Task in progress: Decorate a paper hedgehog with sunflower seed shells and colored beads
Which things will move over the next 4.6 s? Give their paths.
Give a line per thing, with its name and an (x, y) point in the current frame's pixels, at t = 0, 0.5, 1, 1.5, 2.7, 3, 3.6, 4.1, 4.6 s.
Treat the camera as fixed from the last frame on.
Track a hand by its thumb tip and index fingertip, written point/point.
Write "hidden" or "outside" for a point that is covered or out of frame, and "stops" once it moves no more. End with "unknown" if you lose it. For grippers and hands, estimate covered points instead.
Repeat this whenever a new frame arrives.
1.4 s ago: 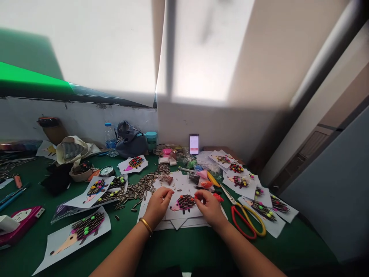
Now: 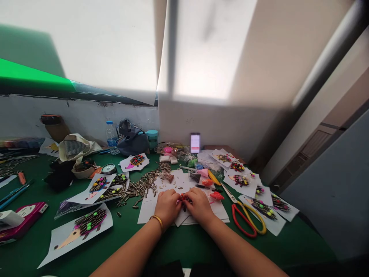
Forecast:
small bag of red clay: (217, 196) (217, 196) (214, 196) (202, 196) (195, 186) (198, 191) (191, 185) (191, 189) (194, 194)
left hand: (180, 201)/(179, 202) (179, 201)/(180, 201) (178, 201)/(180, 201) (184, 198)/(187, 196) (193, 190)/(192, 188) (192, 191)/(191, 193) (187, 183)/(187, 187) (185, 189)/(187, 190) (189, 194)/(189, 196)
right hand: (185, 200)/(183, 199) (185, 199)/(182, 198) (215, 198)/(210, 191) (200, 197)/(198, 194) (193, 190)/(192, 189) (198, 195)/(195, 189) (192, 188)/(187, 186) (191, 193)/(186, 190) (194, 199)/(189, 193)

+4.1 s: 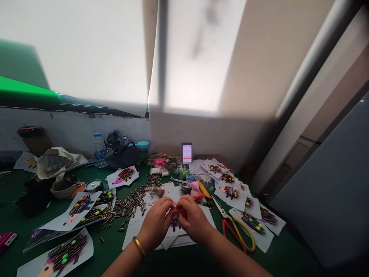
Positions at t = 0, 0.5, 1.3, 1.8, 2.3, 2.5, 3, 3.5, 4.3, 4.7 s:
small bag of red clay: (180, 212) (183, 216) (186, 213) (183, 210) (199, 207) (207, 209) (208, 207) (210, 207) (213, 207) (213, 207)
left hand: (175, 210)/(177, 211) (179, 215)/(179, 217) (183, 211)/(182, 213) (173, 208)/(173, 203) (174, 209)/(173, 204) (171, 206)/(174, 202) (169, 204)/(170, 205) (170, 205)/(170, 208) (169, 205)/(175, 214) (147, 187)/(168, 181)
right hand: (181, 214)/(176, 211) (184, 220)/(179, 214) (186, 215)/(182, 211) (183, 213)/(181, 207) (198, 207)/(197, 202) (207, 209)/(205, 205) (212, 212)/(206, 201) (205, 214)/(199, 204) (172, 209)/(168, 207) (158, 230)/(155, 208)

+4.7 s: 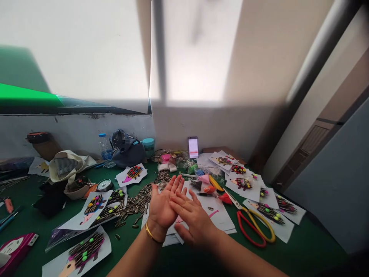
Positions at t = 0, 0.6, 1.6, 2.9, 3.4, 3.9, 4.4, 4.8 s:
small red clay bead: (178, 202) (176, 205) (200, 208) (194, 204) (196, 206) stops
left hand: (156, 182)/(177, 175) (160, 186)/(179, 182) (174, 201)/(175, 198) (178, 209)/(180, 206) stops
right hand: (173, 224)/(167, 203) (174, 231)/(172, 201) (203, 207)/(201, 207) (196, 202)/(193, 204) (199, 205)/(193, 205) stops

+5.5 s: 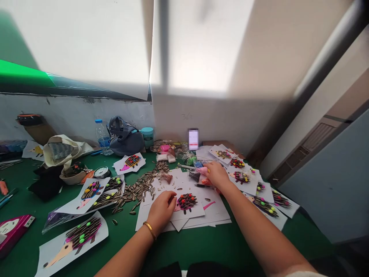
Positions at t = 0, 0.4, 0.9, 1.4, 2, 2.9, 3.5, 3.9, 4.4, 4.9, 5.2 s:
small bag of pink clay: (202, 170) (203, 165) (190, 186) (191, 192) (192, 191) (202, 172) stops
small pink clay bead: hidden hidden hidden hidden hidden hidden hidden hidden (188, 194) (175, 200) hidden
small pink clay bead: hidden hidden hidden hidden hidden (183, 188) (183, 190) (184, 192) (185, 195) (178, 189) (170, 181)
left hand: (175, 198)/(177, 196) (175, 192)/(177, 191) (183, 184)/(185, 184) (183, 188)/(184, 189) (183, 186)/(183, 189) (183, 189)/(181, 187) (184, 190)/(181, 192) (186, 192)/(187, 192) (187, 194)/(185, 198) (177, 186)/(179, 187) (156, 181)/(169, 178)
right hand: (206, 172)/(203, 168) (205, 167)/(204, 165) (192, 190)/(188, 183) (193, 193)/(189, 189) (195, 191)/(191, 189) (187, 193)/(182, 186) (189, 191)/(184, 189) (187, 195)/(183, 195) (189, 194)/(188, 194) (178, 200)/(175, 198) (163, 225)/(160, 203)

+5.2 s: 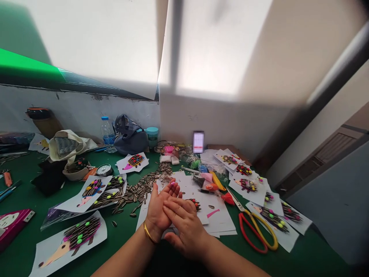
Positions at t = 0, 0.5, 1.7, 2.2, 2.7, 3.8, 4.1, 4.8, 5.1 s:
small pink clay bead: hidden hidden (178, 199) (203, 202) (201, 207) (195, 210) stops
small pink clay bead: (174, 184) (175, 184) (178, 186) (174, 191) (175, 191) (175, 191) (175, 191) (176, 191) (178, 188)
left hand: (159, 183)/(173, 182) (156, 182)/(173, 182) (162, 182)/(179, 181) (173, 186)/(174, 186) (172, 188)/(174, 187) (174, 187)/(175, 187) (174, 188)/(175, 187) (174, 187)/(176, 187) (179, 188)/(178, 188)
right hand: (165, 232)/(163, 208) (169, 227)/(168, 202) (184, 206)/(178, 200) (206, 203)/(204, 203) (203, 209)/(202, 210) (197, 210)/(198, 210) (197, 209)/(197, 210) (197, 208)/(196, 209) (199, 206)/(197, 206)

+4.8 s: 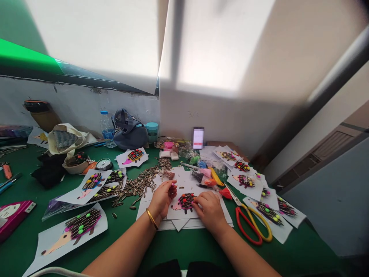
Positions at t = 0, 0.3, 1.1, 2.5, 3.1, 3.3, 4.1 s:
small pink clay bead: (175, 185) (176, 182) (195, 180) hidden hidden (205, 183) (193, 184)
left hand: (173, 181)/(175, 181) (178, 182)/(177, 182) (197, 182)/(197, 187) (184, 174)/(208, 175) (185, 173)/(208, 173) (177, 171)/(193, 170) (178, 190)/(179, 187)
right hand: (195, 202)/(194, 203) (197, 199)/(195, 200) (198, 185)/(191, 182) (203, 218)/(193, 187) (204, 195)/(199, 196) (209, 185)/(206, 184) (197, 185)/(195, 186)

